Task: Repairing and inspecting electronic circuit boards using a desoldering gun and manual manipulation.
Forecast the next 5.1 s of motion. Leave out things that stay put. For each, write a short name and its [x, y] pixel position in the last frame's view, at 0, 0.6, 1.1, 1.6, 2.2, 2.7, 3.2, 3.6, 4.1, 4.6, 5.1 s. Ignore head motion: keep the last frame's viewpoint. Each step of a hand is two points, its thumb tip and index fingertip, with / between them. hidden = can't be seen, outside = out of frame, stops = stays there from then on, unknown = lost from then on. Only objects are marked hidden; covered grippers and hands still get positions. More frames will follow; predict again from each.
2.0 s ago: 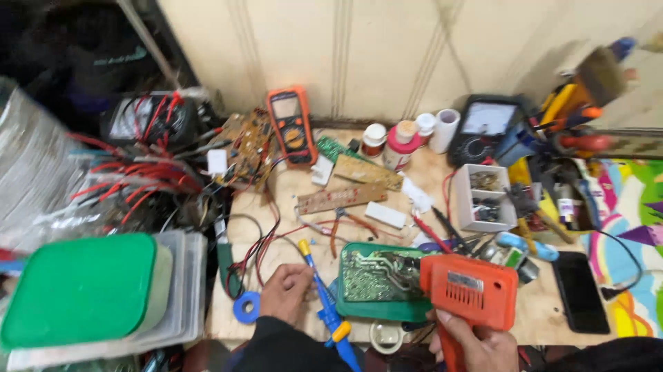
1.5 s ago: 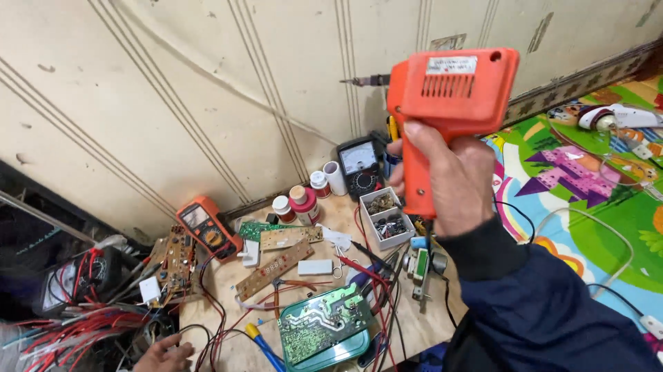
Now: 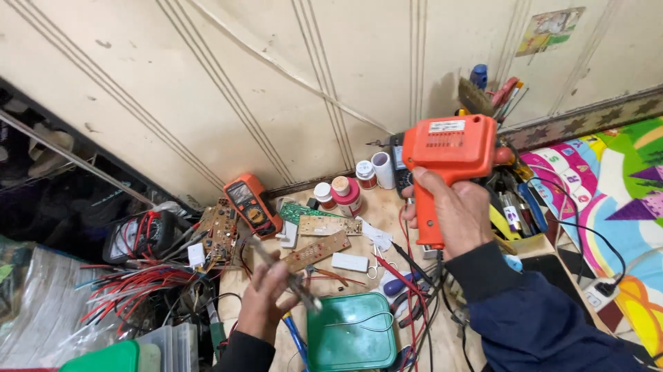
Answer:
orange soldering gun: [445, 150] [412, 166] [370, 189] [364, 204] [360, 222] [352, 233] [348, 236] [346, 241] stops
large green and brown circuit board: [285, 274] [215, 237] [143, 252] [159, 260] [263, 306] [261, 312] [258, 315] [250, 315] stops
left hand: [285, 274]/[278, 257] [230, 233]/[241, 224] [188, 260]/[188, 249] [206, 266]/[204, 256] [292, 330]/[287, 313] [292, 335]/[286, 318] [294, 321]/[300, 299] [294, 320]/[301, 299] [307, 328]/[305, 305] [305, 326]/[303, 305] [302, 326]/[304, 304]
right hand: [422, 174]/[415, 179] [392, 187]/[386, 199] [356, 214]/[350, 227] [349, 230]/[345, 225] [334, 269]/[334, 267] [326, 284]/[332, 279] [327, 287]/[332, 282] [324, 291]/[333, 281] [325, 293]/[334, 281] stops

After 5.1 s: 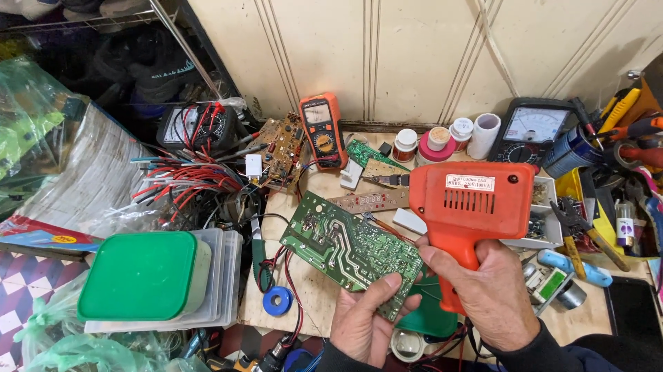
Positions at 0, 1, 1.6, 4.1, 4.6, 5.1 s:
orange soldering gun: [469, 205] [458, 208] [455, 206] hidden hidden hidden
large green and brown circuit board: [352, 254] [338, 251] [340, 250] [307, 245] [307, 241] [319, 244]
left hand: [392, 281]/[391, 257] [394, 282]/[389, 262] [394, 283]/[389, 264] [353, 269]/[339, 252] [351, 271]/[347, 255] [352, 282]/[346, 260]

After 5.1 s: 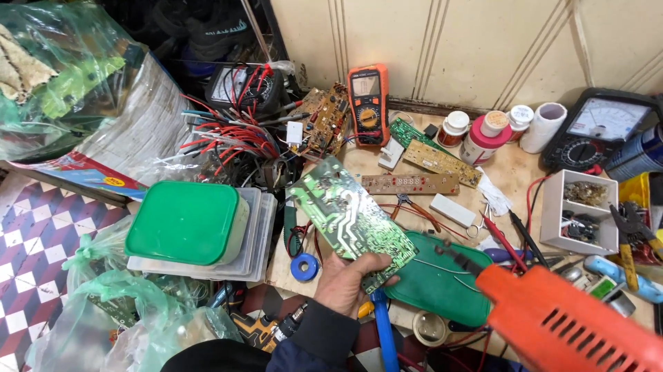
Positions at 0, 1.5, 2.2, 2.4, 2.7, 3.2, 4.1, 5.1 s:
orange soldering gun: hidden [551, 312] [544, 348] [534, 346] [526, 345] [531, 350] [550, 353] [541, 351]
large green and brown circuit board: [352, 222] [408, 246] stops
thin solder wire: hidden hidden [350, 265] hidden hidden hidden [393, 259] [373, 261]
left hand: [383, 263]/[377, 242] [331, 319]/[338, 305] [349, 289]/[353, 288] [365, 298]/[364, 285] [380, 289]/[385, 281] [395, 279]/[394, 271] [387, 276]/[388, 260] [363, 280]/[360, 278]

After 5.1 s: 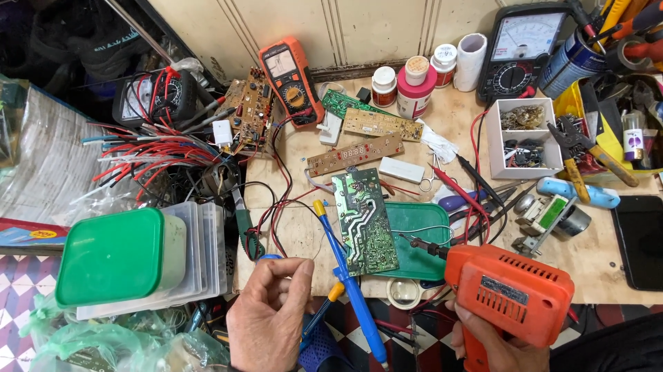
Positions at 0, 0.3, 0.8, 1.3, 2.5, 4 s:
orange soldering gun: [507, 293] [503, 294] [502, 292] [501, 290] [497, 290] [472, 293]
thin solder wire: [318, 251] [330, 257] [329, 258] [341, 253] [357, 248] [368, 264]
left hand: [310, 273]/[308, 272] [319, 278]/[318, 273] [317, 279]/[314, 273] [330, 269]/[328, 262] [351, 257]/[348, 259] [363, 275]/[356, 274]
right hand: [466, 311]/[464, 293] [463, 311]/[458, 297] [462, 311]/[460, 296] [461, 309]/[455, 299] [462, 312]/[454, 300] [444, 318]/[443, 314]

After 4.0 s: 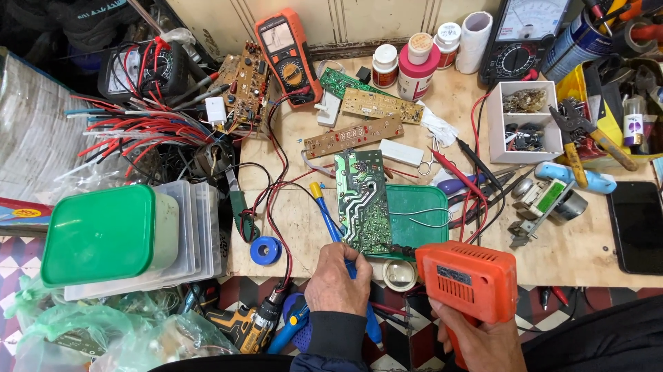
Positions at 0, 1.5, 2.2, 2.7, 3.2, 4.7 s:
orange soldering gun: [466, 280] [466, 281] [466, 281] [466, 281] [481, 278] [532, 148]
left hand: [357, 262]/[350, 260] [359, 264]/[353, 263] [360, 264]/[354, 263] [361, 264]/[354, 263] [329, 243]/[322, 248] [335, 245]/[332, 244]
right hand: [438, 305]/[437, 300] [437, 306]/[437, 299] [438, 306]/[438, 298] [438, 306]/[437, 301] [450, 300]/[447, 291] [518, 151]/[500, 160]

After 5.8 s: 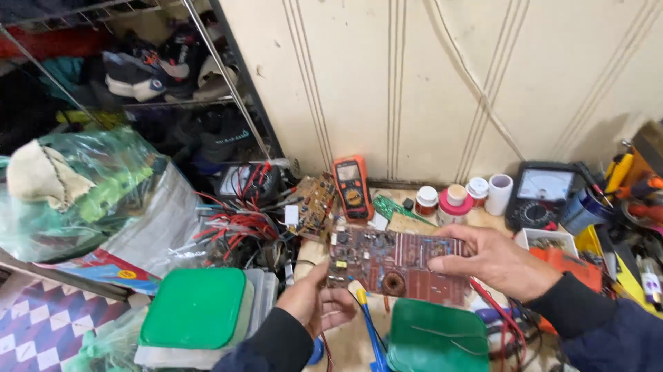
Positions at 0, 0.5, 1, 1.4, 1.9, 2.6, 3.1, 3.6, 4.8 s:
large green and brown circuit board: [397, 265] [412, 243] [425, 249] [426, 252] [427, 257] [427, 261] [422, 314] [420, 347] [424, 347]
left hand: [322, 261]/[346, 279] [354, 256]/[362, 258] [362, 259]/[365, 248] [361, 260]/[367, 250] [358, 259]/[367, 252] [359, 259]/[368, 253] [371, 303]/[369, 306] [368, 333]/[365, 341] [376, 345]/[371, 347]
right hand: [437, 264]/[427, 245] [446, 237]/[439, 224] [460, 243]/[455, 235] [462, 247]/[457, 241] [463, 251]/[458, 244] [462, 255]/[458, 248] [461, 312]/[470, 317] [453, 344]/[474, 355] [430, 291]/[428, 292]

